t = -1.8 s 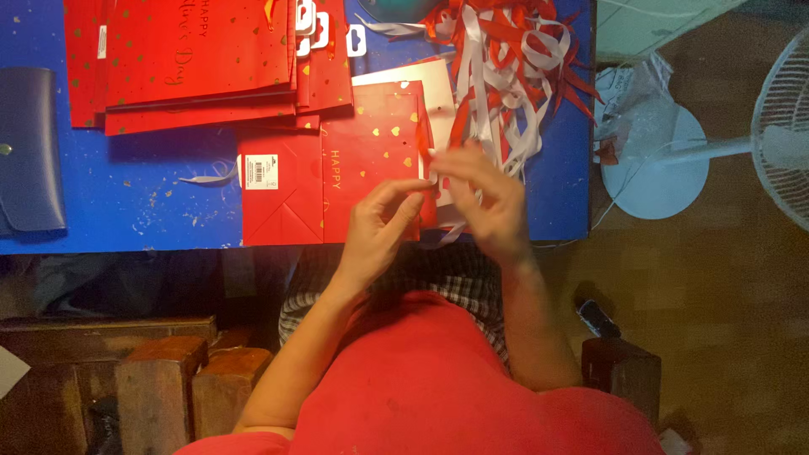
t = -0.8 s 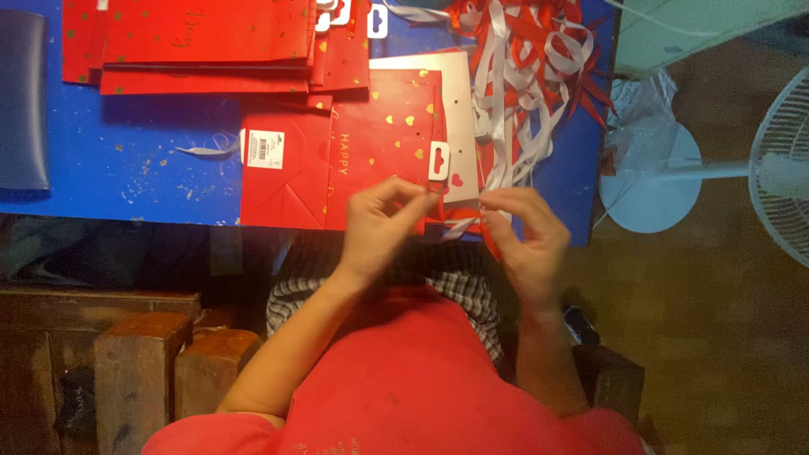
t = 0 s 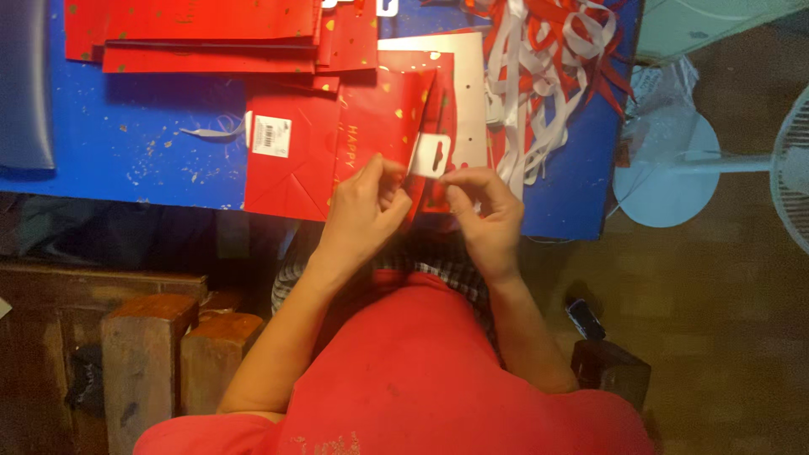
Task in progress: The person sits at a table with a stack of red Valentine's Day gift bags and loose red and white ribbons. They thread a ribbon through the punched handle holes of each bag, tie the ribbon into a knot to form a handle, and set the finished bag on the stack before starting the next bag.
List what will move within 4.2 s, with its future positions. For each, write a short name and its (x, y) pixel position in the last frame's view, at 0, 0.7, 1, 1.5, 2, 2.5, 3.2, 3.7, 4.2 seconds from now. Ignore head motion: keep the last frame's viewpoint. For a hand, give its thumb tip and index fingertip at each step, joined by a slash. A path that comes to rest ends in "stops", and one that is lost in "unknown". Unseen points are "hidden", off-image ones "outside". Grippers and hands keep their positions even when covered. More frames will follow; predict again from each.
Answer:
red ribbon: (439, 193) (417, 206) (417, 205) (395, 189) (390, 177) (368, 166) (312, 210) (397, 199) (394, 194)
left hand: (403, 190)/(397, 176) (408, 211)/(406, 203) (407, 207)/(410, 195) (400, 197)/(397, 179) (403, 197)/(404, 188) (405, 196)/(404, 184) (242, 208)/(244, 197) (407, 164)/(407, 167) (409, 158)/(404, 167)
right hand: (448, 188)/(449, 179) (426, 206)/(428, 202) (426, 209)/(425, 189) (424, 208)/(423, 185) (426, 210)/(423, 193) (433, 206)/(424, 187) (430, 195)/(437, 180) (430, 199)/(446, 153) (427, 201)/(432, 157)

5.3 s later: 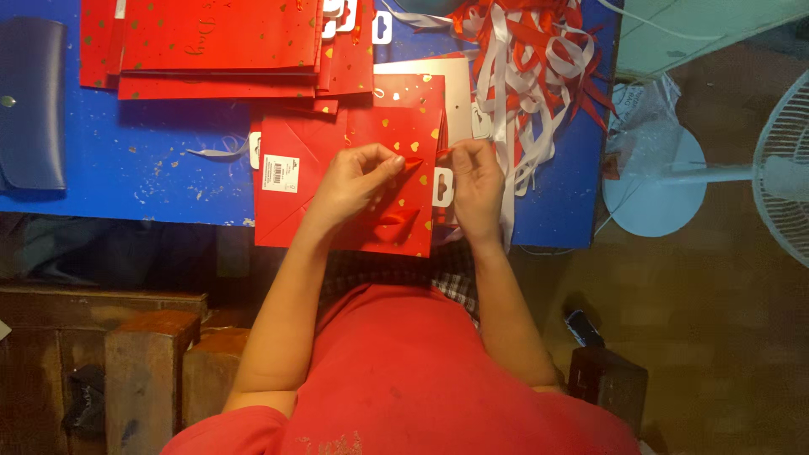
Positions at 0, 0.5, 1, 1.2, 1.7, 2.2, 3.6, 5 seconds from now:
red Valentine's gift bag: (346, 179) (349, 180) (347, 178) (347, 178) (351, 180) (351, 177) (390, 142) (354, 176)
red ribbon: (392, 220) (394, 217) (397, 193) (397, 189) (491, 151) (423, 190) hidden (446, 176)
left hand: (398, 160)/(399, 173) (401, 166)/(404, 173) (401, 168)/(403, 172) (397, 168)/(402, 165) (441, 212)/(419, 163) (410, 189)/(404, 140) (421, 226)/(424, 210) (417, 194)/(406, 195)
right hand: (451, 152)/(444, 149) (448, 156)/(449, 153) (447, 159)/(446, 146) (448, 153)/(447, 147) (544, 139)/(541, 140) (434, 171)/(427, 169) (481, 192)/(477, 183) (538, 159)/(538, 152)

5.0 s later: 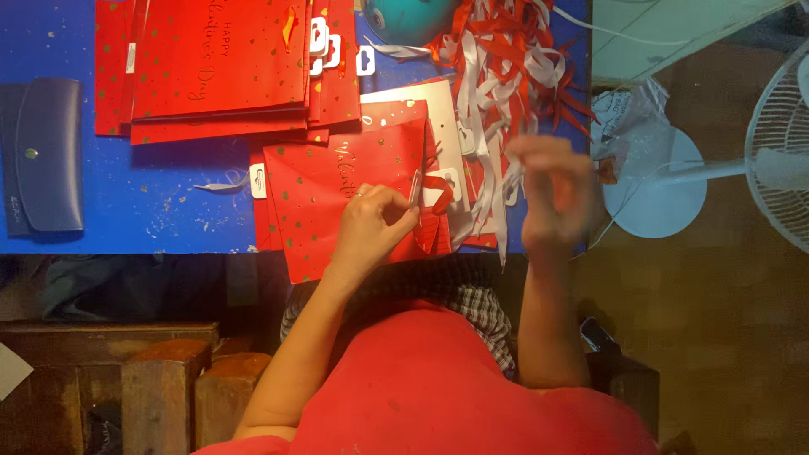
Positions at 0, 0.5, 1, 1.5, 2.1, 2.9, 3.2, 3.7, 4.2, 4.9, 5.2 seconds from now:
red ribbon: (516, 145) (421, 231) (419, 216) (399, 199) (395, 180) (363, 194) (327, 224) (404, 209) (399, 213) stops
left hand: (414, 211)/(403, 213) (403, 220)/(403, 213) (409, 216)/(407, 212) (402, 212)/(402, 195) (410, 217)/(407, 200) (361, 193)/(360, 188) (249, 230)/(265, 205) (390, 166)/(397, 159) (407, 167)/(406, 172) (412, 156)/(409, 168) (410, 153)/(408, 166)
right hand: (522, 168)/(520, 162) (421, 218)/(424, 214) (423, 215)/(425, 209) (432, 213)/(435, 211) (428, 214)/(433, 211) (433, 218)/(425, 202) (436, 218)/(421, 199) (442, 207)/(437, 171) (438, 213)/(430, 161) (437, 150)/(430, 150) (422, 171)/(416, 153)

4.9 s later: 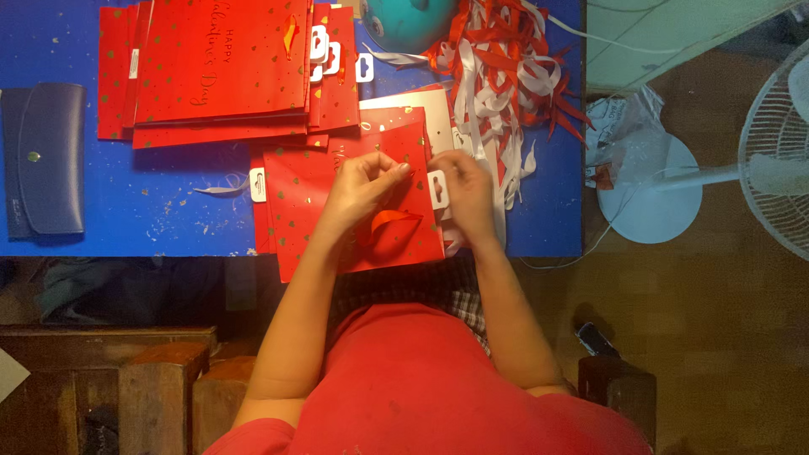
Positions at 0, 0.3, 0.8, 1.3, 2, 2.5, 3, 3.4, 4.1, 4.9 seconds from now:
red ribbon: (392, 216) (392, 217) (391, 211) (389, 201) (394, 178) (397, 189) (397, 193) (401, 194) (472, 163) (414, 174)
left hand: (410, 161)/(407, 172) (408, 157)/(407, 171) (405, 158)/(403, 172) (393, 152)/(396, 151) (363, 148)/(376, 144) (386, 162)/(395, 160) (387, 165)/(395, 160) (392, 167)/(399, 163) (433, 198)/(414, 177) (411, 218)/(401, 172)
right hand: (434, 155)/(428, 155) (420, 176)/(414, 158) (420, 175)/(418, 154) (429, 178)/(421, 156) (457, 148)/(460, 139) (419, 185)/(420, 165) (429, 177)/(438, 147) (443, 161)/(442, 156) (515, 151)/(513, 150) (419, 201)/(411, 168)

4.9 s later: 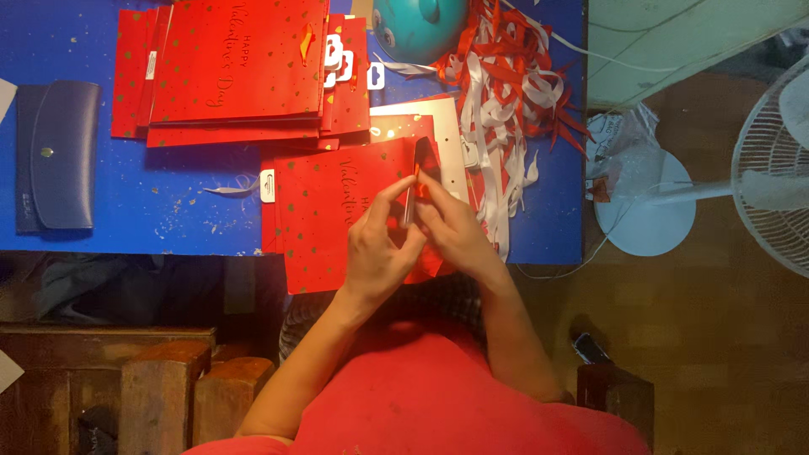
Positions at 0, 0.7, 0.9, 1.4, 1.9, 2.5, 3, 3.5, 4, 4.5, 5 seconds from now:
red Valentine's gift bag: (358, 212) (355, 216) (361, 218) (362, 218) (376, 226) (376, 220) (339, 150) (288, 91) stops
red Valentine's gift bag: (349, 185) (349, 185) (349, 185) (349, 185) (349, 185) (349, 185) (349, 187) (349, 189) (345, 189) (344, 190) (341, 199)
red ribbon: (418, 181) (402, 190) (409, 192) (411, 195) (418, 202) (434, 207) (444, 132) (357, 88) stops
left hand: (416, 223)/(407, 177) (395, 243)/(391, 197) (400, 245)/(396, 197) (401, 245)/(397, 197) (393, 258)/(393, 204) (440, 251)/(417, 190) (426, 249)/(434, 241) (427, 210)/(423, 182) (454, 226)/(418, 163) (435, 225)/(408, 166) (410, 229)/(410, 172)
right hand: (423, 207)/(416, 174) (428, 233)/(418, 222) (459, 218)/(443, 191) (457, 231)/(438, 205) (417, 272)/(427, 271) (430, 278)/(459, 183) (455, 166)/(478, 113) (436, 150)/(443, 108) (498, 140)/(513, 116) (481, 174)/(472, 158) (476, 188)/(476, 164)

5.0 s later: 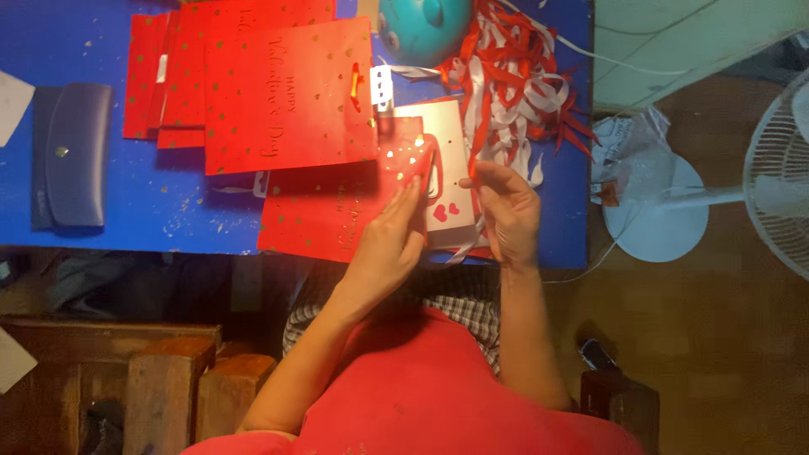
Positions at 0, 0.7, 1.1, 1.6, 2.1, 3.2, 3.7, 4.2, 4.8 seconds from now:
red Valentine's gift bag: (345, 200) (465, 141) (417, 194) (417, 208) (378, 222) (358, 212) (340, 211) (355, 208) (355, 209)
red ribbon: (477, 149) (564, 172) (490, 150) (487, 151) (473, 161) (475, 171) (476, 177) (426, 232) (419, 237)
left hand: (413, 231)/(414, 174) (350, 218)/(351, 190) (370, 223)/(380, 195) (460, 260)/(453, 207) (409, 197)/(386, 153) (447, 245)/(426, 199) (405, 219)/(398, 196) (417, 205)/(406, 213) (411, 217)/(403, 225)
right hand: (480, 190)/(481, 166) (577, 174)/(574, 170) (489, 179)/(485, 173) (481, 188)/(481, 184) (451, 196)/(451, 192) (446, 195)/(445, 187) (459, 189)/(447, 189) (435, 202)/(428, 188) (422, 219)/(421, 214)

